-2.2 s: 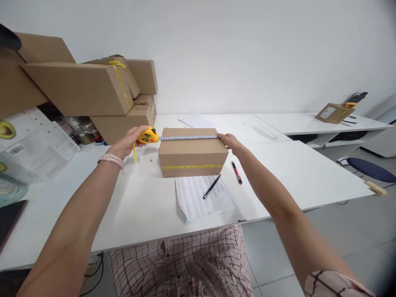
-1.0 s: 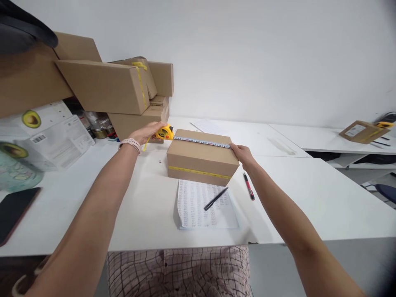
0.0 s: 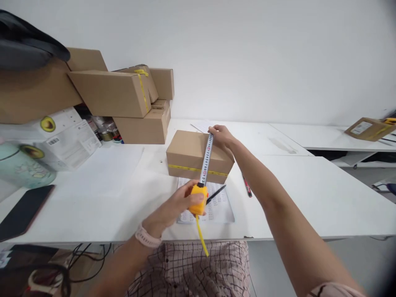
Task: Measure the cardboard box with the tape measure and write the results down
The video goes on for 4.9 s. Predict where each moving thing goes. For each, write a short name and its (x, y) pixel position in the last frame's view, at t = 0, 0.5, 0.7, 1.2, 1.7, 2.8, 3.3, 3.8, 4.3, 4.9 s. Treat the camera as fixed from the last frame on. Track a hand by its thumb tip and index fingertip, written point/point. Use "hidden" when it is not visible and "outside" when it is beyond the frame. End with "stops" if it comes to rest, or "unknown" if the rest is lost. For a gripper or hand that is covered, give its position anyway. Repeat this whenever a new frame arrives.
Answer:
yellow tape measure: (198, 200) (200, 190) (202, 189) (167, 175) (163, 163) (205, 202) (206, 203) (206, 203) (196, 226) (197, 227)
cardboard box with yellow tape stripe: (200, 155) (200, 155) (200, 155) (200, 155) (199, 157) (198, 142) (197, 142) (197, 142) (197, 149) (196, 159)
left hand: (202, 191)/(205, 186) (203, 177)/(209, 182) (204, 176)/(209, 182) (171, 174)/(169, 163) (167, 159)/(164, 154) (210, 200)/(205, 189) (211, 204)/(206, 190) (212, 204)/(205, 190) (202, 233)/(195, 209) (203, 236)/(197, 211)
right hand: (209, 127)/(212, 133) (204, 131)/(210, 137) (204, 131)/(208, 137) (235, 127)/(228, 133) (226, 146)/(224, 142) (215, 116)/(216, 129) (207, 121)/(215, 127) (208, 121)/(215, 128) (211, 124)/(216, 131) (217, 158)/(217, 160)

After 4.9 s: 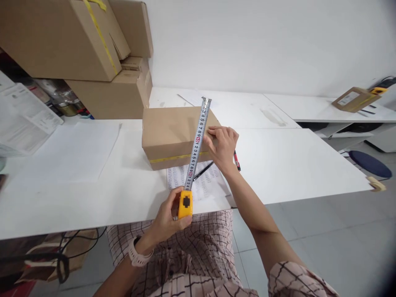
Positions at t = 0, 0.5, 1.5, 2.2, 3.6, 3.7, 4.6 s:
yellow tape measure: (186, 205) (187, 207) (186, 202) (172, 178) (168, 177) stops
black pen: (204, 170) (204, 170) (199, 168) (234, 178) stops
left hand: (192, 216)/(185, 190) (192, 219)/(187, 192) (190, 214)/(181, 185) (174, 182)/(170, 163) (211, 207)/(213, 193) stops
right hand: (206, 133)/(207, 136) (223, 99)/(215, 102) (216, 167)/(212, 171) (214, 176)/(216, 180) (213, 179)/(218, 185) stops

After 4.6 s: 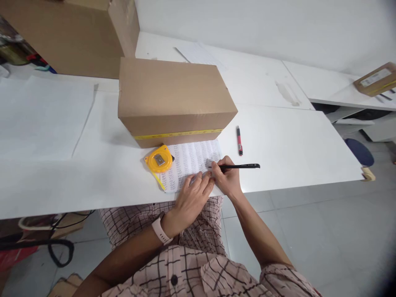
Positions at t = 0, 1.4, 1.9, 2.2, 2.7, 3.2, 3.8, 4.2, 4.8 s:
yellow tape measure: (160, 159) (160, 159) (160, 159) (160, 159) (160, 159) (160, 159) (164, 159) (175, 166) (41, 73)
black pen: (236, 167) (234, 165) (235, 166) (235, 165) (235, 166) (240, 166) (216, 164) (216, 174) (216, 174)
left hand: (207, 189)/(213, 177) (207, 189)/(212, 177) (207, 189)/(212, 178) (207, 189)/(212, 178) (207, 189)/(212, 178) (208, 190)/(213, 178) (168, 169)/(163, 150) (181, 176)/(181, 141) (19, 42)/(61, 64)
right hand: (212, 162)/(218, 170) (213, 163)/(218, 170) (213, 162)/(219, 170) (213, 163)/(219, 170) (213, 162)/(219, 170) (218, 160)/(223, 168) (224, 153)/(215, 145) (184, 152)/(186, 161) (226, 76)/(230, 80)

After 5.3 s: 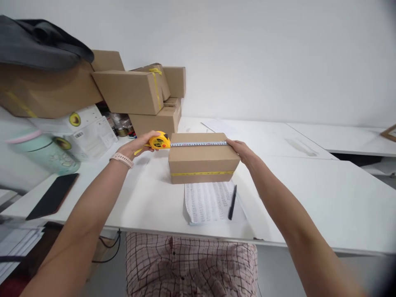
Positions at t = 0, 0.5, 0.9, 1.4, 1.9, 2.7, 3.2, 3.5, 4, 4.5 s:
yellow tape measure: (159, 141) (158, 142) (215, 234) (227, 227) (209, 191) (164, 142) (210, 193) (211, 195) (209, 197) (200, 217)
cardboard box with yellow tape stripe: (204, 157) (204, 157) (204, 157) (204, 157) (204, 157) (203, 147) (202, 141) (201, 138) (201, 138) (200, 158)
left hand: (163, 134)/(166, 138) (161, 134)/(163, 135) (219, 235)/(217, 208) (228, 221)/(219, 195) (213, 184)/(215, 180) (175, 139)/(170, 135) (221, 197)/(214, 185) (222, 200)/(215, 187) (218, 206)/(210, 188) (209, 233)/(203, 203)
right hand: (225, 139)/(225, 144) (226, 141)/(232, 147) (208, 126)/(212, 133) (207, 131)/(209, 136) unknown

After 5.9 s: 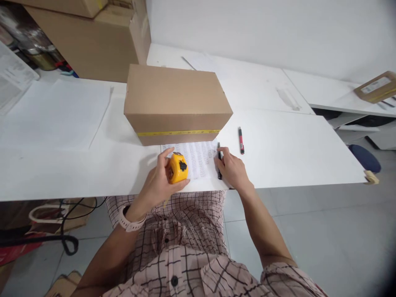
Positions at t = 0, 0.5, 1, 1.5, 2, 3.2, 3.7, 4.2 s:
yellow tape measure: (179, 168) (165, 154) (166, 157) stops
black pen: (219, 161) (227, 164) (250, 170) (232, 158) stops
left hand: (186, 180)/(174, 150) (188, 173)/(189, 158) (205, 191)/(212, 175) stops
right hand: (217, 159)/(217, 154) (233, 166)/(223, 163) (240, 158)/(232, 158) (214, 156)/(212, 157) (210, 161)/(215, 167) stops

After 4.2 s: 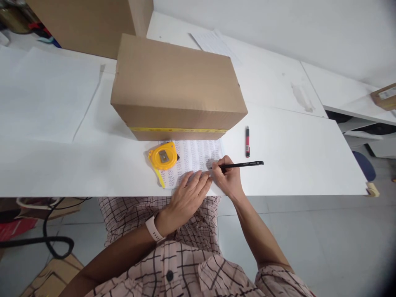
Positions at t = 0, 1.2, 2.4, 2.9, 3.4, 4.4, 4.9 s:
yellow tape measure: (163, 156) (163, 156) (176, 169) (155, 132) (126, 105) (62, 44) (201, 205)
black pen: (238, 165) (239, 165) (215, 170) (219, 169) stops
left hand: (204, 192)/(210, 178) (204, 192)/(211, 179) (184, 180)/(177, 149) (151, 139)/(150, 94) unknown
right hand: (214, 163)/(219, 170) (215, 164)/(219, 170) (227, 157)/(218, 150) (235, 103)/(232, 118) (239, 69)/(237, 74) (242, 55)/(242, 74) (182, 33)/(201, 48)

